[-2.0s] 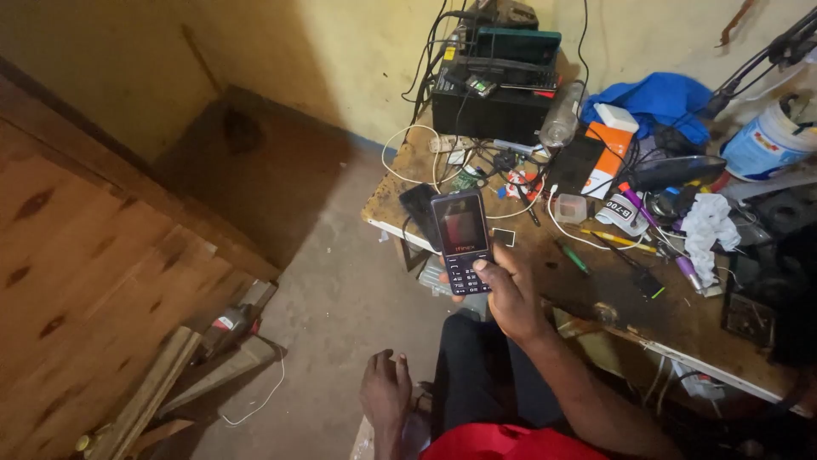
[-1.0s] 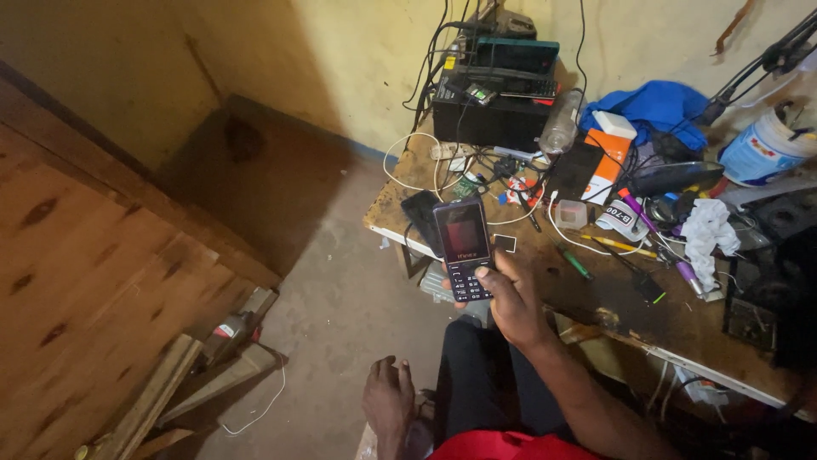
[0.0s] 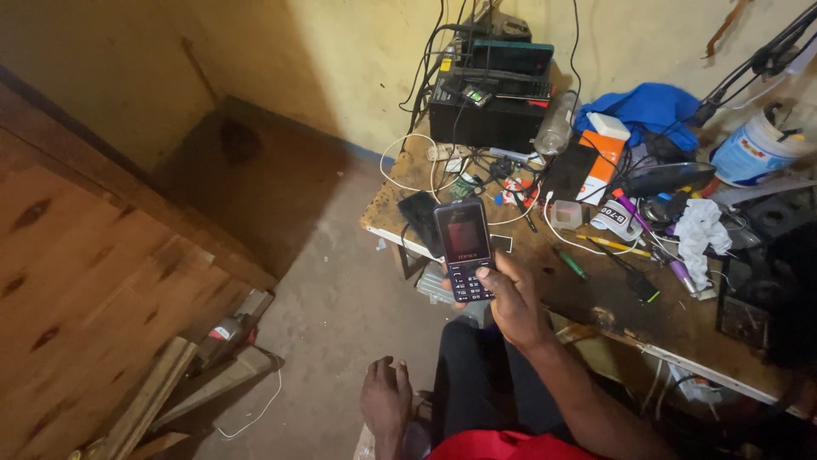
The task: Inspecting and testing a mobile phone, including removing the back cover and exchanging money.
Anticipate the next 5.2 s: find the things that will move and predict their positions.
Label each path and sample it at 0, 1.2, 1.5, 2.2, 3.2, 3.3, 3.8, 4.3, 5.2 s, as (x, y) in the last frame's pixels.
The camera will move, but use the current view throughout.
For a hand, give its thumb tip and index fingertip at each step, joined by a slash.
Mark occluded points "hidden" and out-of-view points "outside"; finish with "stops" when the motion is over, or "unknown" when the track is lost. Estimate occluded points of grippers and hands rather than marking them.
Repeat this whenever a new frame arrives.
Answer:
black keypad mobile phone: (466, 250) (488, 252) (495, 254) (507, 257) (512, 260) (512, 260) (521, 258) (550, 255) (551, 259)
right hand: (479, 270)/(456, 253) (500, 271)/(476, 257) (509, 272)/(482, 256) (520, 276)/(496, 262) (524, 279)/(502, 256) (526, 279)/(503, 257) (535, 275)/(511, 256) (559, 275)/(536, 255) (560, 279)/(538, 259)

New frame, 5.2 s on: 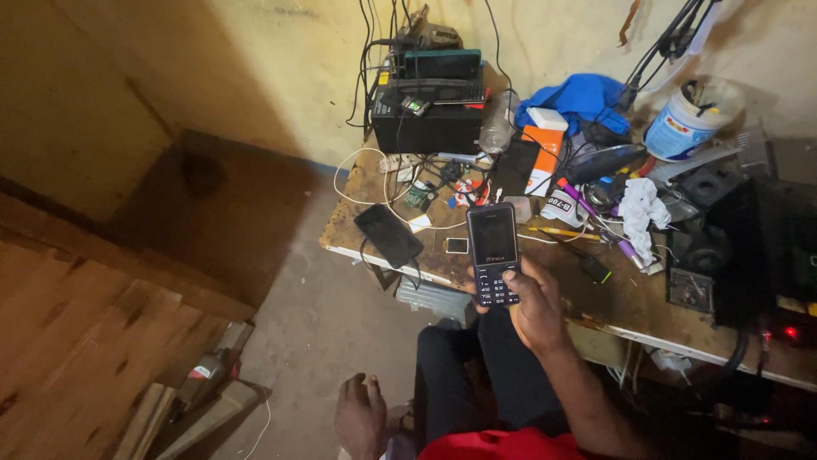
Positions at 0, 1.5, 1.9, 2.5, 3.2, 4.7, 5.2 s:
black keypad mobile phone: (495, 256) (414, 354) (429, 356) (488, 342) (522, 365) (523, 351) (503, 378)
left hand: (372, 378)/(364, 376) (418, 354)/(428, 346) (429, 358)/(443, 347) (481, 327)/(506, 347) (522, 388)/(534, 377) (517, 358)/(533, 325) (481, 397)/(471, 348)
right hand: (505, 274)/(485, 257) (576, 224)/(583, 206) (580, 223)/(578, 214) (530, 351)/(495, 310) (561, 404)/(532, 344) (552, 373)/(525, 325) (548, 396)/(527, 339)

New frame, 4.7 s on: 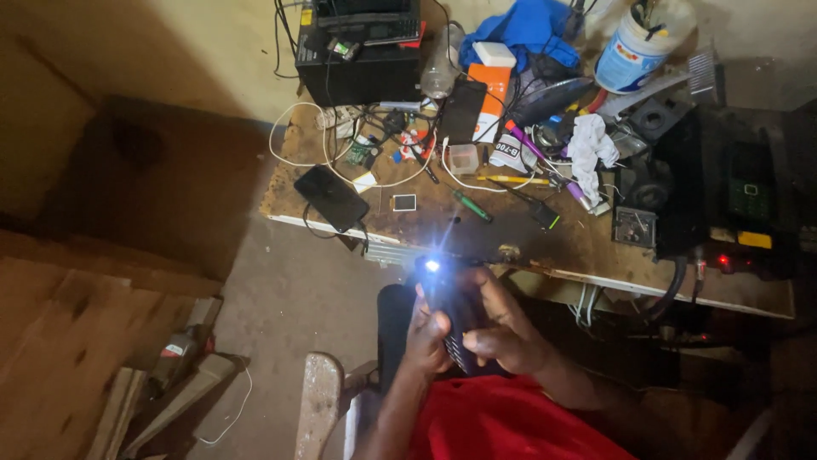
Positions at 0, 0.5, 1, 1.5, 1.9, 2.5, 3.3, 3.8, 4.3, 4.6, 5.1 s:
black keypad mobile phone: (448, 313) (445, 335) (435, 331) (438, 334) (428, 290) (430, 287) (485, 239) (482, 230) stops
left hand: (445, 320)/(465, 283) (435, 351)/(425, 305) (428, 346)/(435, 316) (434, 331)/(449, 314) (416, 286)/(433, 274) (412, 295)/(425, 271) (335, 342)/(322, 339) (338, 338)/(330, 339) stops
right hand: (468, 335)/(447, 287) (468, 356)/(447, 303) (460, 360)/(438, 305) (456, 356)/(427, 309) (450, 305)/(441, 287) (450, 300)/(430, 296) (501, 256)/(490, 250) (498, 245)/(486, 239) stops

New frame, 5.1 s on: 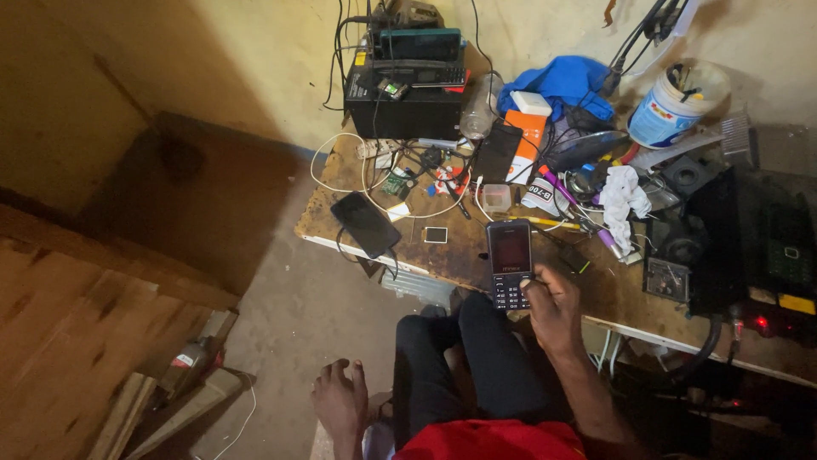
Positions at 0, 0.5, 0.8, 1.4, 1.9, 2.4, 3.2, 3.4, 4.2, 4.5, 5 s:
black keypad mobile phone: (512, 264) (507, 267) (491, 286) (459, 305) (449, 307) (445, 311) (437, 221) (437, 222) (403, 227) (398, 229) (366, 244)
black charging cable: hidden hidden hidden hidden (565, 192) (601, 202) (486, 267) (485, 265) (464, 285) (458, 287) (491, 234)
left hand: (356, 364)/(348, 364) (357, 364)/(348, 365) (394, 351)/(384, 341) (463, 296)/(477, 288) (449, 300)/(461, 296) (413, 309)/(458, 298) (401, 217)/(453, 200) (400, 216)/(454, 200) (366, 235)/(434, 202) (361, 233)/(422, 203) (323, 248)/(379, 214)
right hand: (528, 281)/(516, 276) (523, 283)/(511, 275) (510, 298)/(503, 300) (505, 291)/(495, 294) (566, 223)/(566, 208) (624, 211)/(633, 199) (474, 272)/(489, 277) (475, 270)/(489, 278) (463, 277)/(475, 298) (457, 282)/(466, 302) (496, 239)/(502, 243)

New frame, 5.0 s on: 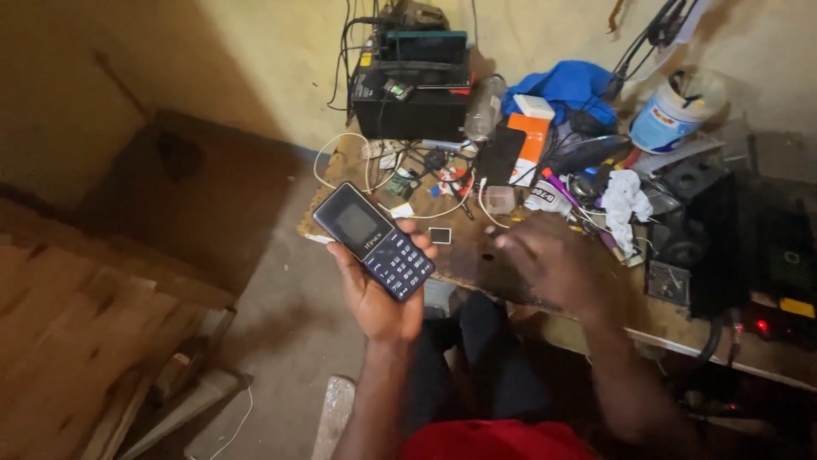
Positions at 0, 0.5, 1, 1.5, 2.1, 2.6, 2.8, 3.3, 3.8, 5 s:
black keypad mobile phone: (374, 241) (267, 395) outside outside outside outside outside outside hidden hidden
blue banknote: hidden hidden outside outside outside (350, 316) (388, 309) (427, 291) (524, 249) (522, 246)
black charging cable: (498, 234) (510, 206) hidden hidden hidden hidden hidden hidden hidden hidden
left hand: (332, 245)/(388, 212) (230, 415)/(274, 370) outside/(237, 456) outside outside outside outside outside (153, 373)/(167, 363) (371, 365)/(363, 367)
right hand: (504, 238)/(508, 242) (498, 227)/(503, 209) (112, 367)/(94, 341) outside outside (381, 299)/(384, 284) (419, 297)/(423, 283) (457, 285)/(460, 272) (548, 253)/(552, 246) (547, 256)/(547, 253)

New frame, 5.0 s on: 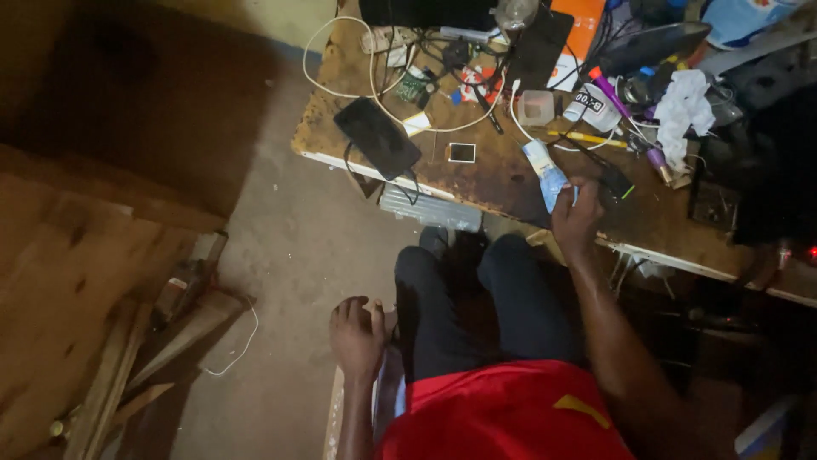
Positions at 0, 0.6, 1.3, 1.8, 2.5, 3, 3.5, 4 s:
blue banknote: (548, 175) (550, 175) (554, 183) (371, 206) (348, 42) outside outside outside
left hand: (378, 303)/(369, 303) (376, 303)/(369, 301) (376, 309)/(371, 305) (382, 315)/(373, 288) (393, 384)/(385, 383) (243, 441)/(249, 445) outside outside
right hand: (573, 186)/(573, 182) (572, 185)/(572, 180) (574, 190)/(578, 183) (398, 201)/(401, 196) (375, 32)/(365, 10) outside outside outside

